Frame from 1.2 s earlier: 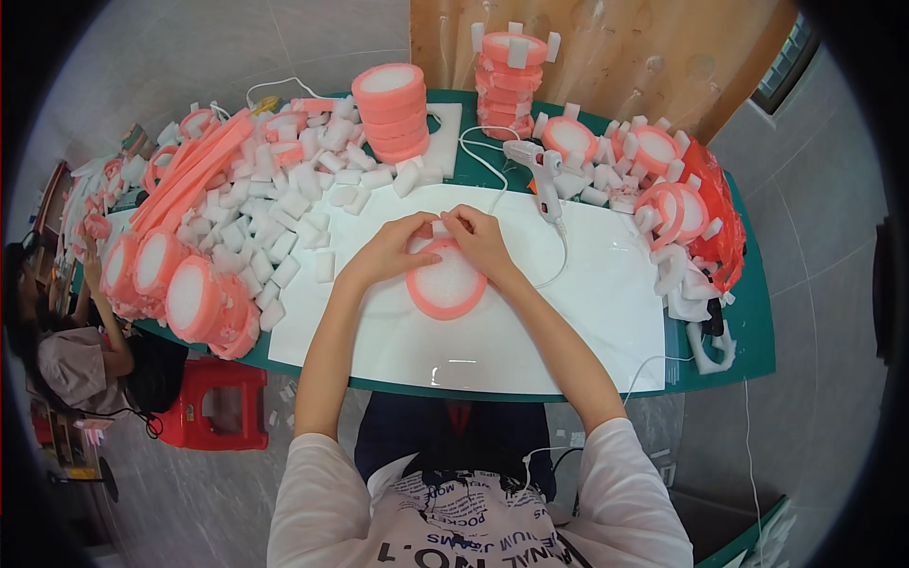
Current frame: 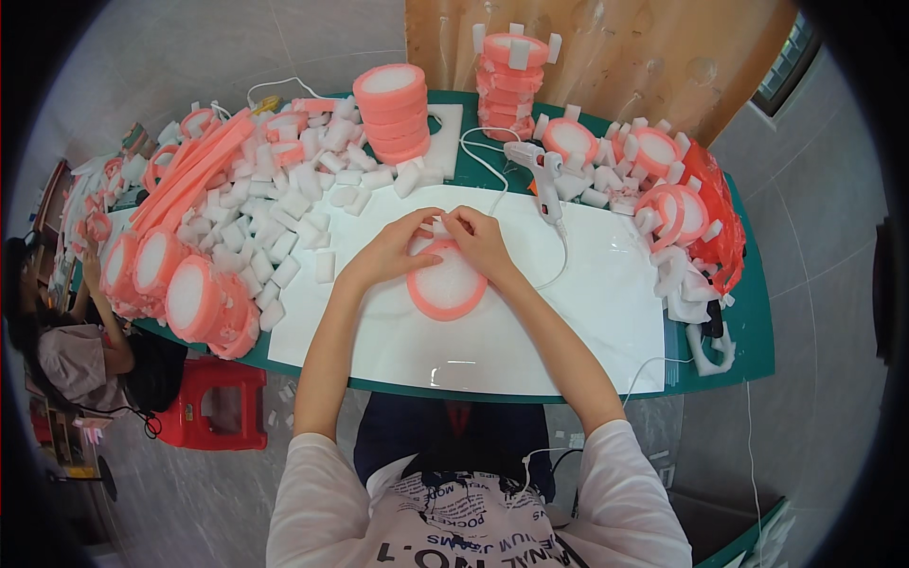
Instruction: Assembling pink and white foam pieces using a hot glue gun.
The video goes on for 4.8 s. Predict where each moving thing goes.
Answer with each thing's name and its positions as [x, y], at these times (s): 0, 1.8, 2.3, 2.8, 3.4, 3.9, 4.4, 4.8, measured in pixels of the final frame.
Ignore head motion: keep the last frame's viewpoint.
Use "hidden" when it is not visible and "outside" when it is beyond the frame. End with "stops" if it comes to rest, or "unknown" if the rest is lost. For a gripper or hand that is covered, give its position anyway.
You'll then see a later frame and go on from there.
small white foam block: [440, 227] [436, 246] [436, 246] [436, 246] [447, 223] [445, 227] stops

